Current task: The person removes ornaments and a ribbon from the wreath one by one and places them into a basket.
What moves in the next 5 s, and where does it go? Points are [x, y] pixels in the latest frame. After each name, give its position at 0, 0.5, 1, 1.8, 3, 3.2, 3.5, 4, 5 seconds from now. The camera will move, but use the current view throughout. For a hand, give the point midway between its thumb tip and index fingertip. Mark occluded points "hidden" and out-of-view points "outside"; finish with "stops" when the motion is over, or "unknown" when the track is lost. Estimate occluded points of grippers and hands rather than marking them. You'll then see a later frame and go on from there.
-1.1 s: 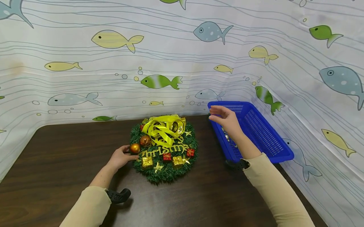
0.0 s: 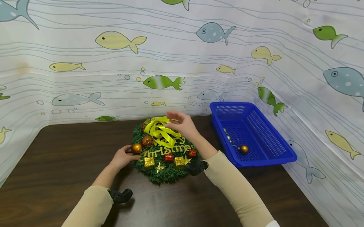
shiny bronze ball ornament: [147, 141] [147, 141] [147, 141] [146, 140] [146, 139] [146, 137] [145, 135] [146, 129] [166, 119]
right hand: [163, 118] [150, 126] [144, 132] [142, 139] [141, 141] [142, 139] [141, 136] [142, 130] [163, 120]

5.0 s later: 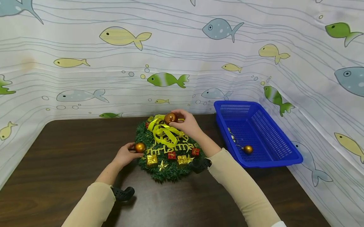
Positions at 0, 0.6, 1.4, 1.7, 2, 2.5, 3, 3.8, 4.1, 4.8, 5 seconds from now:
shiny bronze ball ornament: [170, 119] [188, 115] [221, 114] [235, 117] [241, 120] [241, 126] [254, 136] stops
right hand: [167, 118] [186, 114] [220, 113] [235, 115] [240, 119] [240, 125] [239, 124] [195, 110] [175, 117] [152, 131] [147, 134]

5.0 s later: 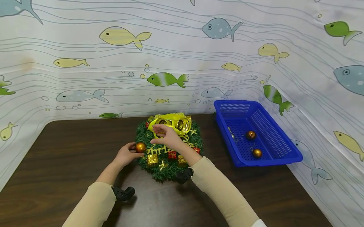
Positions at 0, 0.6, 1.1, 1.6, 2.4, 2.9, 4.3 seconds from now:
matte orange ball ornament: [140, 148] [140, 148] [140, 147] [140, 147] [140, 144] [147, 138] [179, 121]
right hand: [147, 134] [138, 140] [136, 144] [135, 146] [136, 144] [142, 138] [176, 119]

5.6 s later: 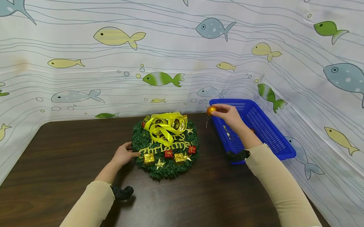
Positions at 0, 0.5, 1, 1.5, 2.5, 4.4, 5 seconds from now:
matte orange ball ornament: [212, 111] [231, 108] [240, 115] [238, 144] stops
yellow satin ribbon: [164, 127] [164, 127] [164, 127] [164, 127] [164, 127] [165, 126] [169, 120]
right hand: [210, 109] [229, 106] [239, 113] [241, 115] [200, 111] [185, 121] [190, 109]

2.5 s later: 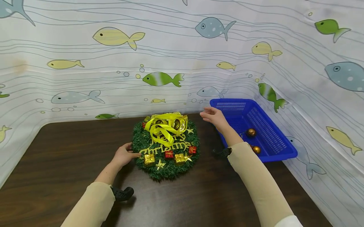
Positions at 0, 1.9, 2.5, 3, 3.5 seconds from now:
yellow satin ribbon: [164, 127] [165, 126] [169, 120] [176, 117] [191, 123]
right hand: [200, 111] [185, 121] [191, 109] [200, 101] [207, 97]

